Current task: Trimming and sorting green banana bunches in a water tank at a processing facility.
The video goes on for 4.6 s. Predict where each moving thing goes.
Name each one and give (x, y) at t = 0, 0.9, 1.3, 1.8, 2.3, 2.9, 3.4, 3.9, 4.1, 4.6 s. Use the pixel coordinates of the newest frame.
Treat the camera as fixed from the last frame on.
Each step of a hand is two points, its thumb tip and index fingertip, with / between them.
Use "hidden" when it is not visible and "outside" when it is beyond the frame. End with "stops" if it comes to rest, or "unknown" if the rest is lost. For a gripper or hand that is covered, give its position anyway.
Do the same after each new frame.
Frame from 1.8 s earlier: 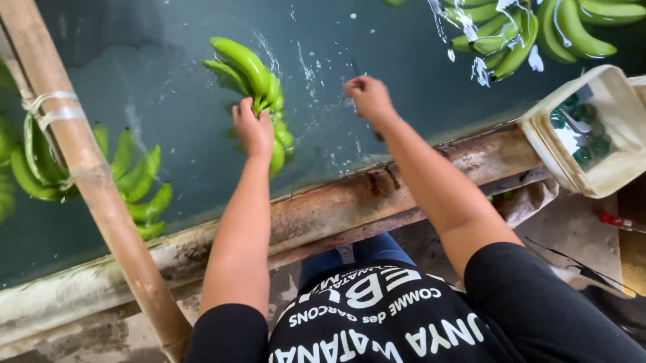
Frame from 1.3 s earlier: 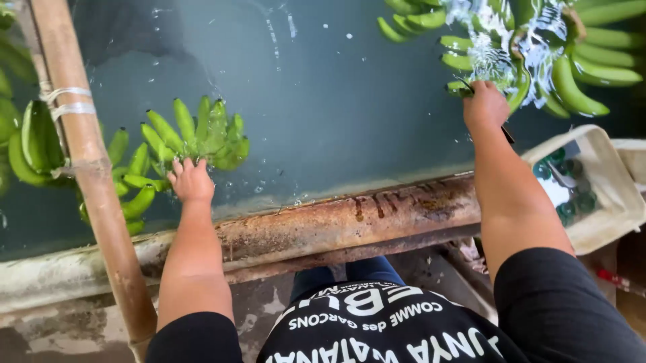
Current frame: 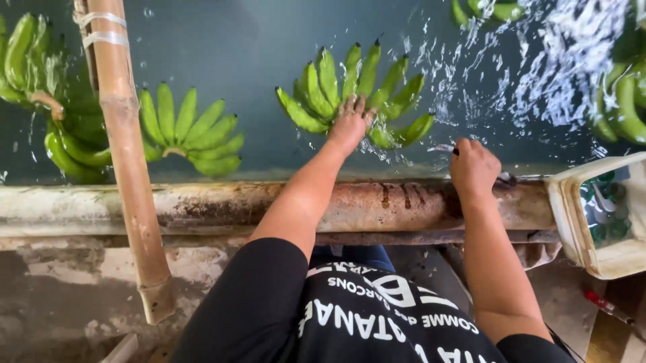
splayed green banana bunch: (355, 99) (325, 80) (308, 82) (304, 85) (322, 83) (304, 91) (276, 79) (246, 72) stops
dense green banana bunch with dark tips: (490, 10) (490, 10) (490, 10) (490, 10) (490, 10) (490, 10) (490, 10) (490, 10) outside outside
curved knife with black handle: (469, 161) (460, 150) (419, 79) (402, 80) (424, 58) (417, 69) (465, 127) (506, 177) (510, 170) (510, 170)
left hand: (356, 121)/(378, 105) (281, 77)/(302, 78) (274, 77)/(297, 74) (272, 78)/(296, 73) (289, 81)/(303, 83) (320, 81)/(318, 92) (289, 104)/(286, 104) (451, 31)/(452, 10) (490, 57)/(503, 36) (468, 41)/(477, 23)
right hand: (456, 152)/(459, 148) (444, 144)/(447, 140) (411, 53)/(396, 65) (383, 52)/(381, 73) (412, 22)/(403, 44) (405, 25)/(404, 44) (506, 275)/(512, 260) (487, 168)/(494, 162) (489, 164)/(497, 154) (487, 163)/(495, 156)

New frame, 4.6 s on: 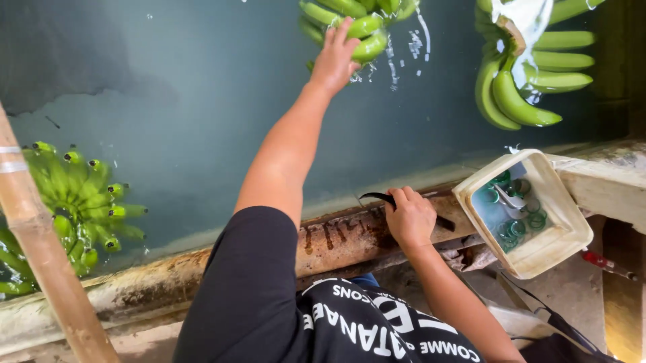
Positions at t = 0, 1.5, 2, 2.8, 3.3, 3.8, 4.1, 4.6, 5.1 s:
dense green banana bunch with dark tips: (353, 25) (307, 127) (262, 118) (256, 113) (230, 128) (263, 119) (255, 115) (236, 130) (221, 147)
single curved green banana: hidden hidden hidden hidden (193, 167) (211, 138) (203, 142) (193, 162) (171, 163)
curved knife with black handle: (408, 207) (411, 210) (413, 202) (419, 200) (422, 200) (426, 201) (428, 199) (414, 193) (259, 165)
left hand: (352, 68)/(354, 48) (272, 103)/(277, 109) (218, 111)/(238, 110) (222, 99)/(236, 104) (279, 153)/(277, 159) (257, 127)/(268, 129) (254, 134)/(260, 131) (226, 148)/(244, 150) (194, 164)/(188, 158)
right hand: (386, 203)/(390, 195) (392, 202)/(394, 196) (395, 195)/(397, 190) (401, 190)/(404, 188) (405, 190)/(407, 188) (411, 191)/(411, 188) (412, 192)/(412, 189) (383, 178)/(401, 174) (230, 161)/(248, 164)

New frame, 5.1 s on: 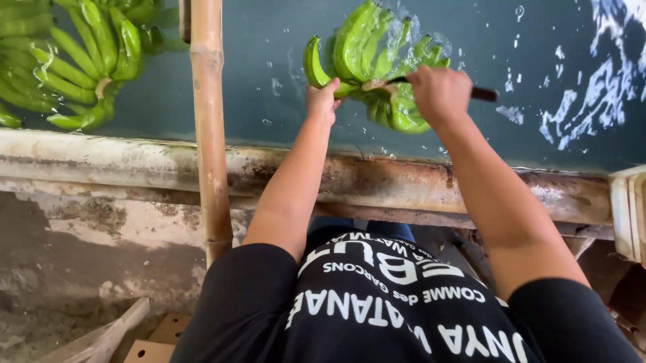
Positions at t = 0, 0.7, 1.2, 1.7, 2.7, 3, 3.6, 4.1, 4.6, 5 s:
dense green banana bunch with dark tips: (382, 69) (382, 83) (389, 97) (353, 87) (170, 73) stops
large bunch of long green bananas: hidden hidden hidden hidden outside outside (586, 52) (510, 58) (442, 74) (427, 67)
single curved green banana: (316, 71) (317, 66) (472, 162) (574, 266) hidden hidden hidden hidden hidden hidden
curved knife with black handle: (436, 87) (424, 81) (520, 181) (577, 308) outside outside (574, 79) (537, 112) (540, 185) (541, 187)
left hand: (337, 79)/(330, 73) (327, 78)/(315, 77) (446, 153)/(450, 132) (336, 119)/(342, 110) (395, 138)/(389, 132) (394, 145)/(389, 141) (392, 143)/(387, 141) (413, 139)/(413, 128) (457, 115)/(451, 89) (441, 74)/(427, 71)
right hand: (412, 74)/(422, 85) (403, 94)/(409, 98) (485, 173)/(490, 155) (588, 284)/(597, 277) outside outside (558, 74)/(563, 64) (517, 106)/(525, 89) (523, 173)/(530, 165) (525, 173)/(529, 165)

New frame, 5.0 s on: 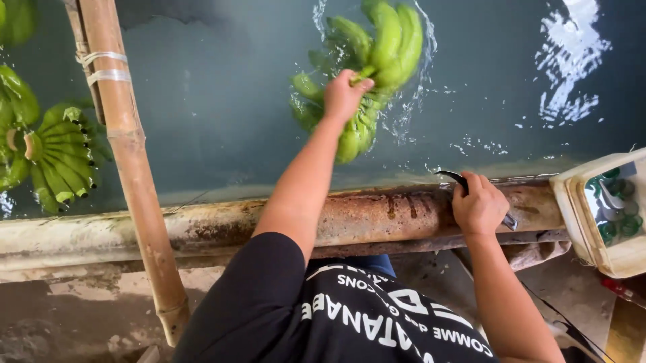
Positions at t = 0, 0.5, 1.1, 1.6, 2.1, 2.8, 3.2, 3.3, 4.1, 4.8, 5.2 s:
large bunch of long green bananas: (361, 76) (326, 82) (326, 91) (339, 63) (329, 68) (333, 77) (329, 72) (328, 70) (342, 68) stops
curved knife with black handle: (478, 196) (482, 189) (483, 190) (485, 193) (481, 192) (484, 187) (426, 84) (431, 95) (440, 86) (449, 76) (411, 73)
left hand: (369, 84)/(357, 82) (309, 69)/(322, 75) (307, 91)/(325, 86) (301, 58)/(314, 60) (366, 94)/(357, 74) (314, 105)/(333, 107) (314, 107)/(327, 106) (313, 107)/(324, 106) (323, 104)/(331, 101) (316, 107)/(327, 103) (321, 109)/(329, 106)
right hand: (461, 182)/(463, 174) (466, 177)/(467, 170) (469, 177)/(469, 173) (470, 177)/(470, 176) (466, 177)/(467, 172) (467, 170)/(467, 166) (408, 77)/(406, 48) (413, 83)/(411, 56) (307, 41)/(298, 32) (416, 70)/(425, 29) (396, 63)/(387, 17)

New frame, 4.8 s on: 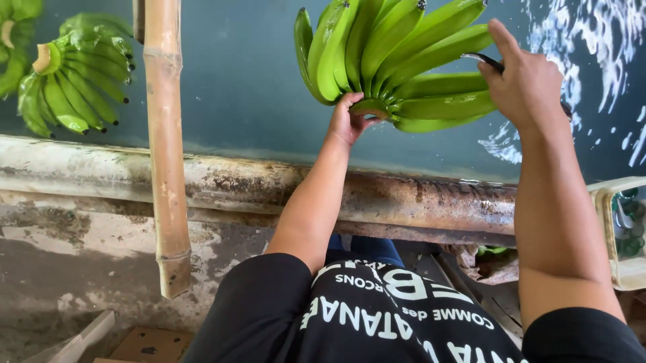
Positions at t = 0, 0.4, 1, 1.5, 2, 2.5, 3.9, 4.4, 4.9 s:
large bunch of long green bananas: (392, 61) (391, 64) (390, 63) (394, 67) (396, 72) (394, 67) (376, 85) (365, 81) (379, 80)
curved knife with black handle: (518, 79) (492, 65) (500, 64) (474, 31) (472, 17) outside (630, 248) hidden hidden
left hand: (358, 93)/(368, 92) (360, 96)/(368, 95) (362, 97)/(367, 94) (366, 98)/(369, 95) (364, 96)/(371, 96) (387, 100)/(384, 99) (343, 70)/(351, 69) (335, 89)/(352, 80) (341, 76)/(357, 70)
right hand: (483, 68)/(501, 30) (473, 55)/(484, 5) (473, 57)/(463, 34) (445, 25)/outside (433, 24)/(445, 7) outside unknown

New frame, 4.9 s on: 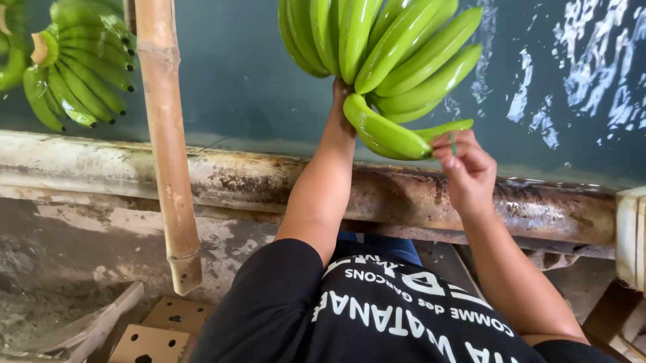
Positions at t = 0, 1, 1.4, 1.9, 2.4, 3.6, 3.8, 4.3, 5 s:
large bunch of long green bananas: (378, 63) (383, 67) (384, 77) (374, 61) (348, 48) (325, 76) (308, 67) (174, 5) (174, 5)
small green plastic ring: (453, 144) (488, 89) (501, 69) hidden hidden hidden hidden hidden hidden
left hand: (337, 59)/(355, 51) (334, 50)/(351, 47) (398, 38)/(378, 38) (371, 94)/(383, 105) (332, 79)/(334, 75) (316, 80)/(311, 69) (293, 68)/(297, 69) outside outside
right hand: (446, 154)/(442, 154) (506, 88)/(496, 93) (495, 76)/(488, 60) (457, 121)/(465, 130) (419, 80)/(433, 61) (400, 45)/(405, 38) (490, 99)/(497, 96) (510, 178)/(511, 182) (506, 178)/(509, 179)

